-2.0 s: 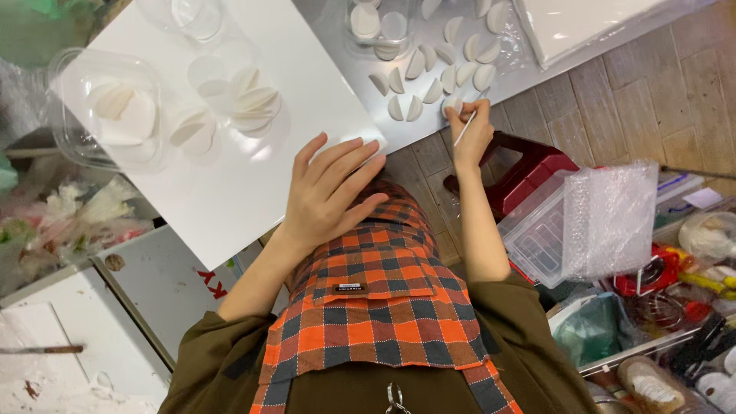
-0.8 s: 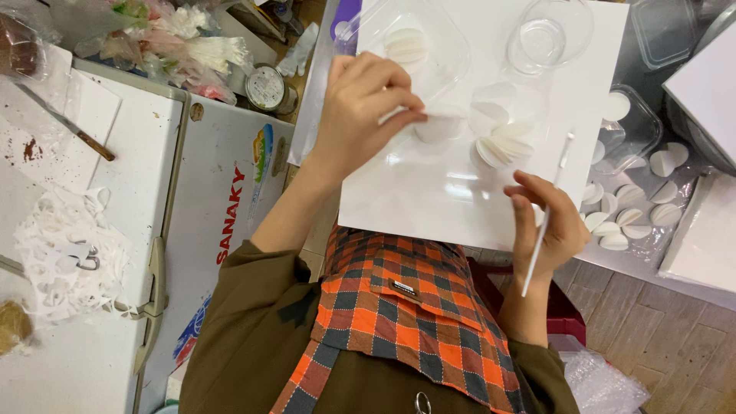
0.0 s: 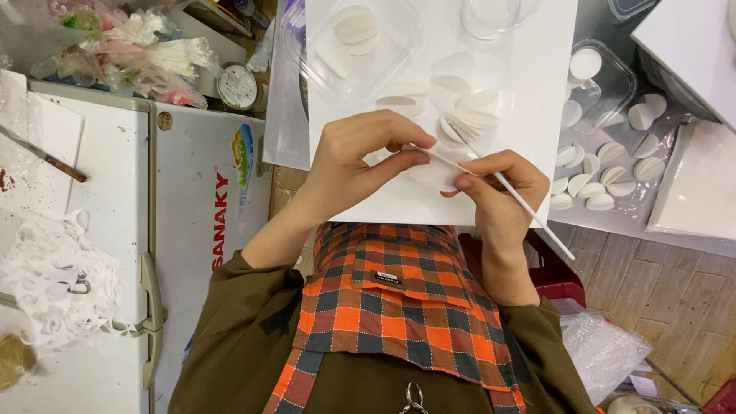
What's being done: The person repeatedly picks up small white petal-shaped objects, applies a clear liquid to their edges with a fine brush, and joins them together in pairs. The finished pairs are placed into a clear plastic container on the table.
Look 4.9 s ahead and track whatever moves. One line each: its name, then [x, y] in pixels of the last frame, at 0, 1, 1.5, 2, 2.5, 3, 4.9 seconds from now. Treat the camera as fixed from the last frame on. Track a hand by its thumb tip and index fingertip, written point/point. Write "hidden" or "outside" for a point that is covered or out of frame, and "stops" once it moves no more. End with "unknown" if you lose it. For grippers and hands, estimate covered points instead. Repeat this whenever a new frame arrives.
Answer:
thin white brush: [509, 190] [471, 174] [493, 189] [483, 192] [501, 191] outside hidden
folded white paper petal: [437, 168] [418, 156] [435, 168] [455, 215] [443, 177] [364, 144] [388, 139]
left hand: [423, 156]/[427, 139] [404, 153]/[407, 140] [428, 160]/[444, 137] [424, 217]/[442, 205] [417, 211]/[416, 185] [321, 160]/[342, 119] [365, 168]/[349, 87]
right hand: [462, 171]/[466, 168] [447, 157]/[454, 145] [455, 178]/[457, 171] [491, 199]/[473, 196] [449, 186]/[463, 172] outside [481, 10]/[489, 22]

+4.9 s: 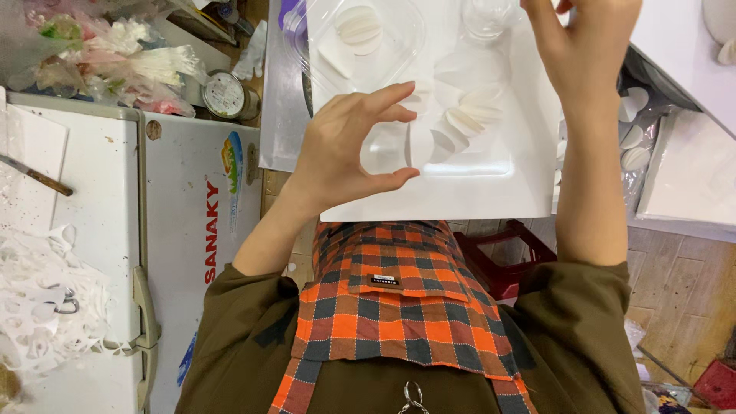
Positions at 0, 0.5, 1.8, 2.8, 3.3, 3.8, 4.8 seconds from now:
thin white brush: hidden [532, 157] hidden [532, 148] [548, 189] [527, 202] [521, 204]
folded white paper petal: [419, 143] [415, 150] [412, 155] [440, 182] [491, 180] [462, 179] [459, 184]
left hand: [411, 173]/[408, 92] [413, 168]/[436, 104] [412, 179]/[434, 107] [430, 204]/[454, 140] [438, 177]/[447, 145] [438, 164]/[426, 164] [452, 191]/[449, 175]
right hand: [523, 15]/[527, 26] [477, 144]/[472, 135] unknown

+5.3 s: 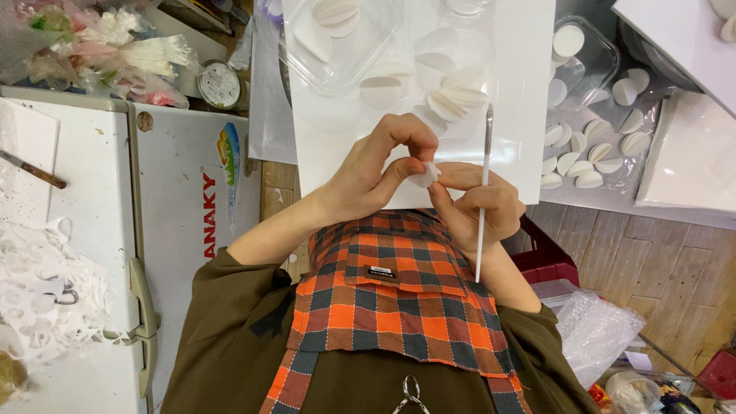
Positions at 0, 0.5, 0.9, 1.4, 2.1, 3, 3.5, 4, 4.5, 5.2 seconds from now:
thin white brush: [483, 193] [499, 178] [499, 166] [504, 155] [471, 167] [485, 175] [494, 166] [501, 169] [480, 164] [479, 165]
folded white paper petal: [425, 174] [437, 167] [435, 158] [433, 173] [425, 162] [430, 158] stops
folded white paper petal: hidden hidden hidden hidden [387, 84] [428, 168] [433, 159] [436, 162] [414, 152] [450, 203]
left hand: [428, 164]/[426, 143] [420, 159]/[434, 144] [421, 154]/[429, 124] [412, 175]/[409, 163] [372, 96]/[378, 80] [429, 154]/[442, 133] [414, 148]/[413, 133] [416, 150]/[419, 132] [405, 141]/[403, 122] [419, 197]/[429, 185]
right hand: [432, 177]/[464, 193] [445, 166]/[477, 180] [440, 163]/[481, 164] [451, 158]/[489, 158] [434, 159]/[451, 160] [449, 170]/[449, 162] [451, 162]/[460, 153] [458, 156]/[469, 160] [439, 155]/[445, 139] [503, 187]/[471, 184]

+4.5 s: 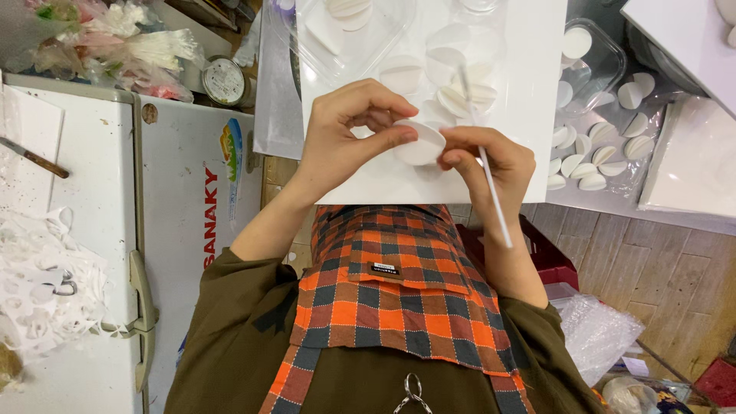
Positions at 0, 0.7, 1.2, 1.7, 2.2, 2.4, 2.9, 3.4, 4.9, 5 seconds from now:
thin white brush: [485, 156] [485, 156] [539, 141] [474, 63] outside outside [585, 186] [533, 200] [515, 222] [517, 222]
folded white paper petal: [435, 153] [435, 153] [435, 153] [435, 153] [435, 153] [435, 153] [435, 153] [435, 153] [463, 200] [465, 201]
folded white paper petal: [420, 143] [456, 193] [460, 142] [380, 59] [322, 58] [341, 71] [435, 164] [430, 153] [464, 211] [466, 212]
left hand: [411, 130]/[410, 111] [424, 186]/[434, 174] [444, 168]/[447, 130] [352, 81]/[374, 45] [290, 69]/[314, 56] [308, 77]/[335, 66] [398, 165]/[423, 154] [404, 161]/[425, 142] [442, 227]/[454, 195] [442, 230]/[455, 197]
right hand: [444, 147]/[451, 131] [509, 178]/[476, 176] [476, 142]/[490, 129] [442, 39]/[420, 11] outside outside [507, 187]/[495, 168] [500, 182]/[495, 167] [485, 209]/[484, 210] [485, 209]/[483, 210]

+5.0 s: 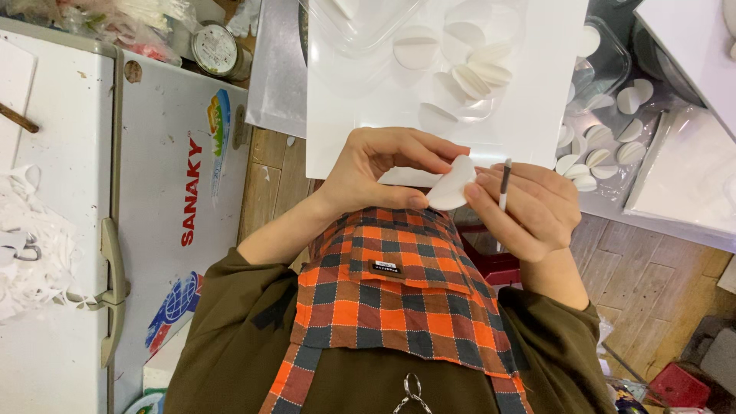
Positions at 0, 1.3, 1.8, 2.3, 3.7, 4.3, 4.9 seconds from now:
thin white brush: [504, 198] [488, 168] [521, 178] [575, 195] [550, 175] [542, 155] [535, 160]
folded white paper petal: [451, 185] [429, 145] [429, 128] [420, 133] [494, 161] [467, 128] [456, 140]
folded white paper petal: [451, 185] [431, 151] [433, 130] [421, 135] [499, 164] [475, 131] [465, 142]
left hand: [425, 203]/[441, 168] [428, 157]/[429, 135] [416, 136]/[430, 105] [405, 133]/[425, 103] [434, 67]/[420, 68] [468, 148]/[459, 148] [470, 145]/[473, 123]
right hand: [472, 183]/[469, 182] [455, 164]/[445, 139] outside [541, 185]/[525, 156] [512, 169]/[524, 168] [491, 139]/[503, 139] [481, 152]/[497, 148]

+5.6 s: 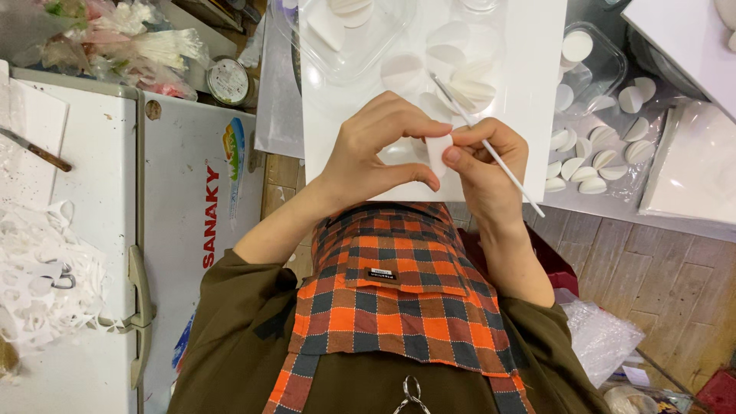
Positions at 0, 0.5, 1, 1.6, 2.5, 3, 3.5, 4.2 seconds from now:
thin white brush: [488, 145] [506, 156] [512, 164] [562, 198] [720, 181] [636, 174] [588, 173] [558, 165]
folded white paper petal: [439, 155] [451, 163] [461, 166] [501, 191] [663, 162] hidden hidden hidden
folded white paper petal: [439, 155] [451, 163] [461, 166] [501, 191] [663, 162] hidden hidden hidden
left hand: [437, 179]/[439, 134] [446, 189]/[453, 127] [442, 211]/[466, 134] [509, 216]/[540, 168] [379, 83]/[376, 47] unknown
right hand: [448, 150]/[458, 139] [455, 161]/[472, 154] [457, 195]/[492, 173] [510, 210]/[544, 201] outside [637, 162]/[615, 138] [574, 154]/[557, 134] [509, 136]/[514, 130]

